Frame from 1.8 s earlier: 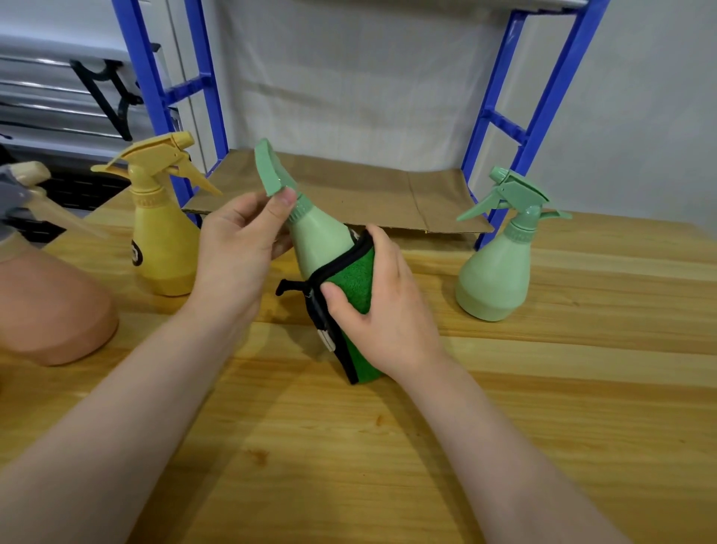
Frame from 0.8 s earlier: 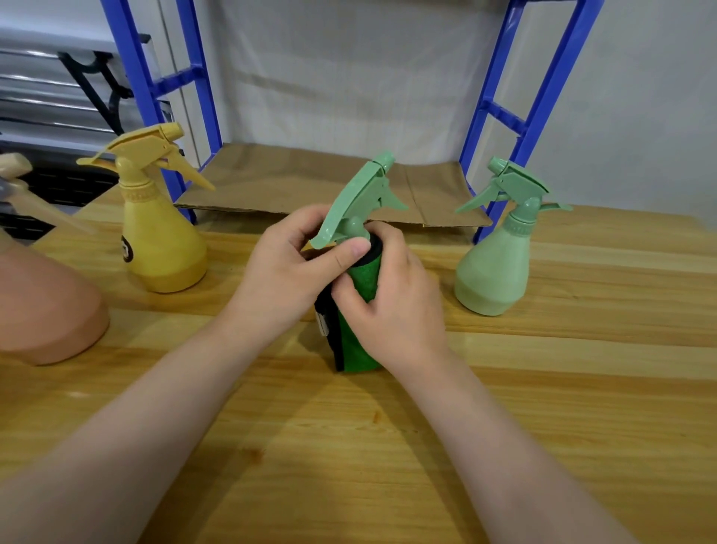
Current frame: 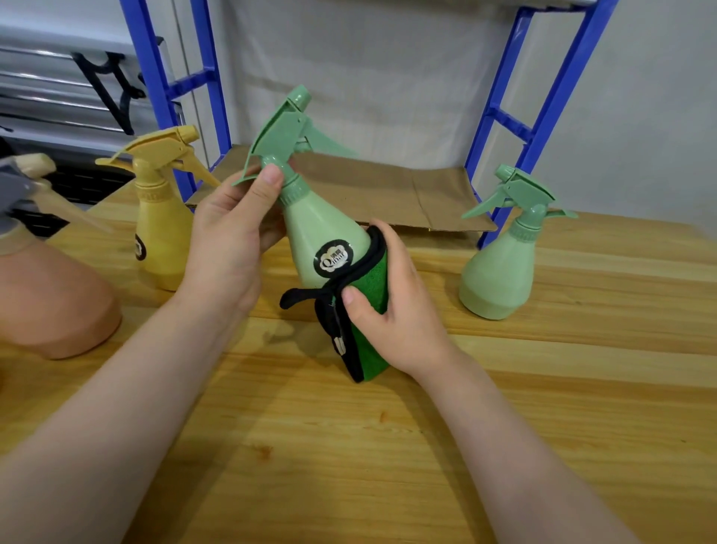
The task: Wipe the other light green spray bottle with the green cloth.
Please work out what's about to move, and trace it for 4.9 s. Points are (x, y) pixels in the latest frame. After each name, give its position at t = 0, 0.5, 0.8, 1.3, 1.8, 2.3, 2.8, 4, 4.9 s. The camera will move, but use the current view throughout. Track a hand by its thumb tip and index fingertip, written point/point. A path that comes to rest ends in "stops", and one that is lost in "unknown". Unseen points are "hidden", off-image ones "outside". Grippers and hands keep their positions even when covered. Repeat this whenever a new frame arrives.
light green spray bottle: (314, 219) (349, 271) (353, 268) (354, 244) (320, 220) (342, 226) (356, 237) (309, 240) (314, 249)
green cloth with black trim: (356, 305) (360, 329) (356, 329) (357, 296) (361, 296) (397, 287) (399, 311) (423, 245) (388, 279)
left hand: (276, 173)/(287, 166) (356, 233)/(370, 228) (354, 236)/(375, 252) (361, 235)/(365, 216) (287, 179)/(298, 168) (300, 183)/(317, 169) (318, 196)/(330, 177) (322, 198)/(316, 177) (345, 238)/(337, 223)
right hand: (339, 286)/(369, 220) (347, 276)/(346, 242) (343, 277)/(341, 244) (345, 266)/(360, 216) (350, 274)/(386, 208) (416, 231)/(385, 230) (397, 242)/(362, 246) (464, 202)/(467, 165) (371, 254)/(382, 226)

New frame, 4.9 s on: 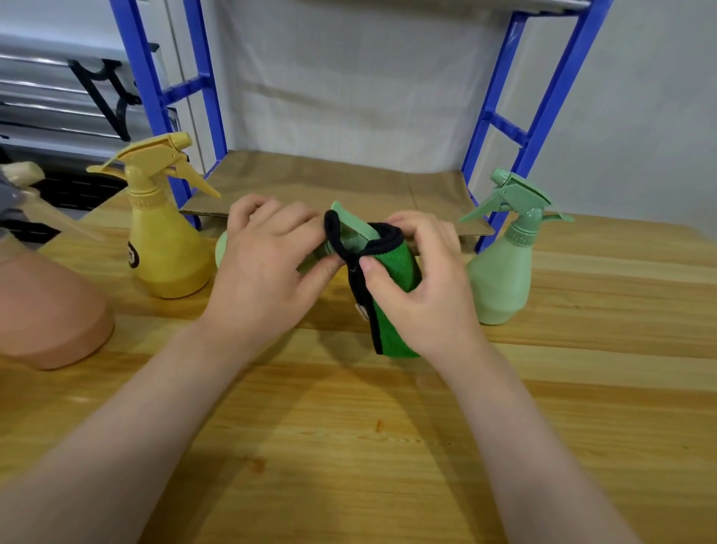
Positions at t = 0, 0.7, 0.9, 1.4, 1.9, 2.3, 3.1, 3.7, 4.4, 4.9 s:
light green spray bottle: (308, 256) (325, 248) (331, 258) (323, 256) (334, 245) (335, 254) (336, 259) (351, 292) (340, 313) (325, 258)
green cloth with black trim: (383, 286) (384, 293) (397, 291) (381, 283) (357, 308) (359, 326) (384, 300) (412, 303) (404, 278) (388, 278)
left hand: (340, 244)/(332, 230) (351, 248)/(338, 234) (364, 253)/(348, 238) (344, 230)/(339, 223) (327, 228)/(348, 222) (336, 229)/(355, 215) (337, 222)/(350, 203) (332, 252)/(356, 231) (352, 290)/(375, 282) (356, 251)/(341, 225)
right hand: (366, 261)/(376, 232) (370, 242)/(385, 244) (406, 228)/(401, 266) (382, 221)/(370, 233) (347, 241)/(336, 230) (338, 254)/(338, 273) (395, 217)/(360, 241) (423, 200)/(404, 249) (431, 205)/(400, 239) (405, 222)/(399, 214)

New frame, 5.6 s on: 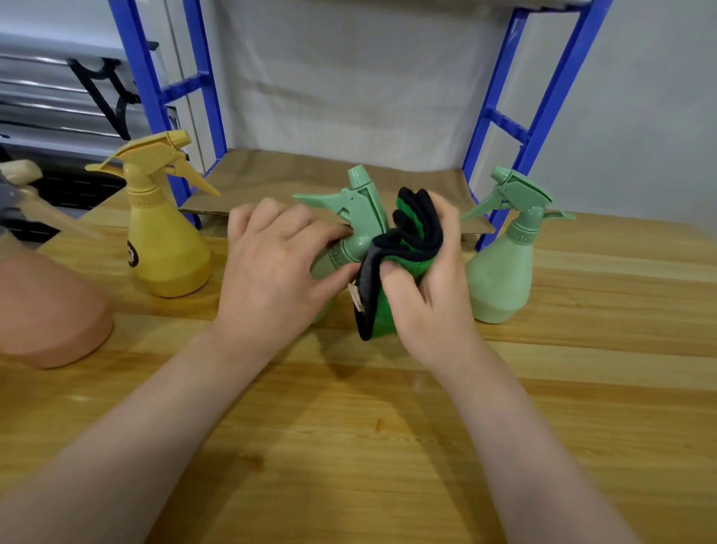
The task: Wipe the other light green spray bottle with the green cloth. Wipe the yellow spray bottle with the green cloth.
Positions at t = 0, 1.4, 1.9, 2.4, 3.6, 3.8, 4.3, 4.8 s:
light green spray bottle: (333, 256) (332, 253) (340, 266) (436, 272) (479, 297) stops
green cloth with black trim: (392, 264) (388, 282) (395, 282) (494, 279) (531, 335) (375, 383) (180, 433) (221, 435)
left hand: (360, 254)/(340, 229) (353, 243)/(344, 224) (358, 249)/(349, 227) (350, 241)/(358, 226) (280, 351)/(300, 334) (129, 407)/(163, 374) outside outside
right hand: (384, 259)/(402, 197) (379, 228)/(359, 251) (379, 226)/(359, 233) (472, 227)/(453, 233) (533, 242)/(523, 257) (362, 298)/(368, 304) (158, 394)/(151, 365) (212, 406)/(188, 378)

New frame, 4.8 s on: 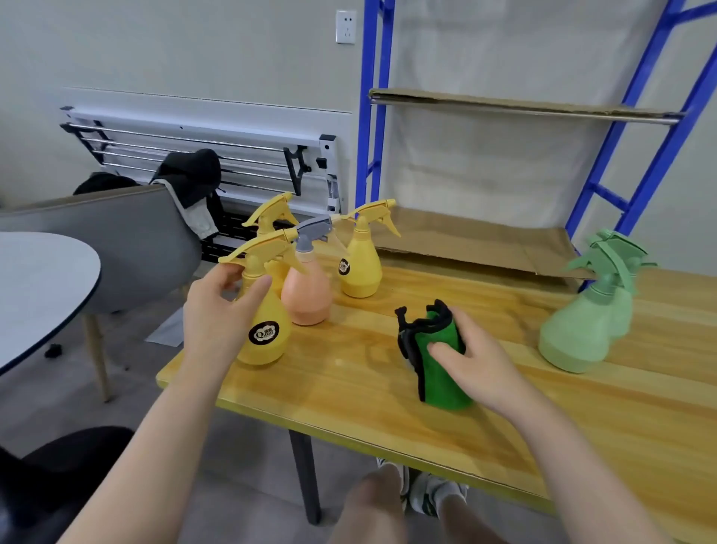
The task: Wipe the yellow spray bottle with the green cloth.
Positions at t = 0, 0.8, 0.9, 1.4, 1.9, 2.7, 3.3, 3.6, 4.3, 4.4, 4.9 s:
green cloth with black trim: (434, 354) (463, 300) (463, 290) (453, 298) (451, 312) (448, 305) (464, 314) (462, 300) (460, 303) (457, 304) (463, 302)
yellow spray bottle: (260, 305) (447, 269) (451, 263) (436, 266) (457, 278) (428, 246) (461, 282) (459, 267) (458, 270) (451, 266) (425, 247)
left hand: (267, 274)/(253, 272) (467, 254)/(453, 245) (472, 249)/(456, 244) (454, 250)/(444, 244) (476, 265)/(469, 253) (420, 224)/(415, 225) (469, 264)/(478, 255) (461, 252)/(467, 240) (459, 253)/(469, 242) (449, 246)/(459, 236) (407, 224)/(420, 216)
right hand: (427, 341)/(421, 322) (457, 292)/(473, 256) (458, 282)/(475, 248) (446, 281)/(456, 263) (446, 280)/(470, 254) (437, 297)/(466, 253) (453, 288)/(462, 271) (446, 275)/(483, 252) (455, 281)/(457, 260) (452, 283)/(459, 256) (459, 286)/(468, 253)

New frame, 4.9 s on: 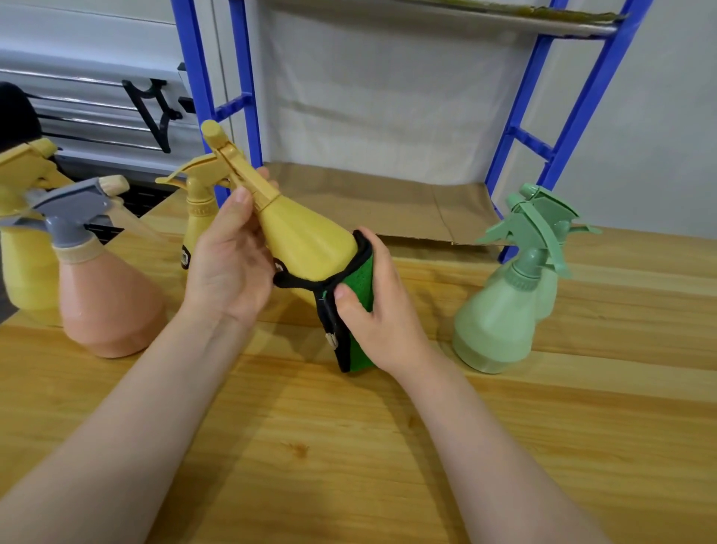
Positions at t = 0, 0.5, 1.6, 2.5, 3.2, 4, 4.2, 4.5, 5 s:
green cloth with black trim: (348, 303) (352, 316) (335, 298) (328, 313) (343, 321) (340, 303) (339, 302) (338, 303) (335, 310)
yellow spray bottle: (291, 224) (333, 277) (332, 254) (305, 243) (329, 274) (338, 250) (317, 239) (294, 225) (322, 242)
left hand: (253, 191)/(270, 175) (333, 240)/(339, 222) (326, 225)/(329, 223) (288, 197)/(292, 198) (337, 234)/(353, 234) (337, 230)/(346, 228) (297, 202)/(310, 197) (242, 179)/(272, 171) (311, 202)/(322, 205)
right hand: (336, 284)/(357, 228) (335, 278)/(339, 244) (311, 276)/(354, 230) (310, 281)/(339, 231) (331, 267)/(334, 251) (318, 274)/(360, 233) (315, 279)/(363, 228) (317, 281)/(367, 224) (314, 277)/(346, 231)

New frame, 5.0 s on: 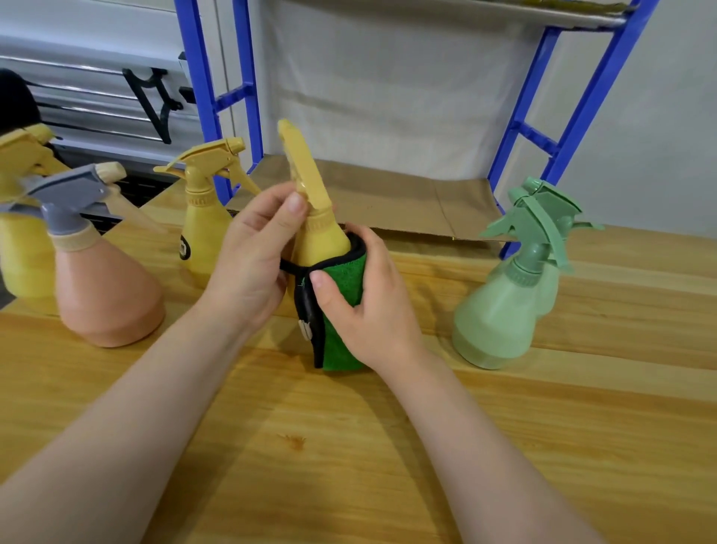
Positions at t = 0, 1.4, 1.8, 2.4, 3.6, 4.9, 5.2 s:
green cloth with black trim: (334, 303) (336, 293) (341, 295) (364, 320) (429, 242) (387, 267) (391, 266)
yellow spray bottle: (320, 233) (298, 218) (290, 211) (304, 223) (318, 257) stops
left hand: (310, 192)/(321, 196) (258, 177)/(282, 170) (231, 172)/(266, 163) (257, 173)/(279, 158) (318, 198)/(336, 198) (355, 235)/(362, 221) (357, 238)/(365, 225)
right hand: (313, 269)/(345, 223) (311, 275)/(359, 218) (335, 259)/(370, 219) (372, 233)/(317, 241) (495, 190)/(457, 172) (389, 203)/(362, 216) (416, 199)/(386, 228)

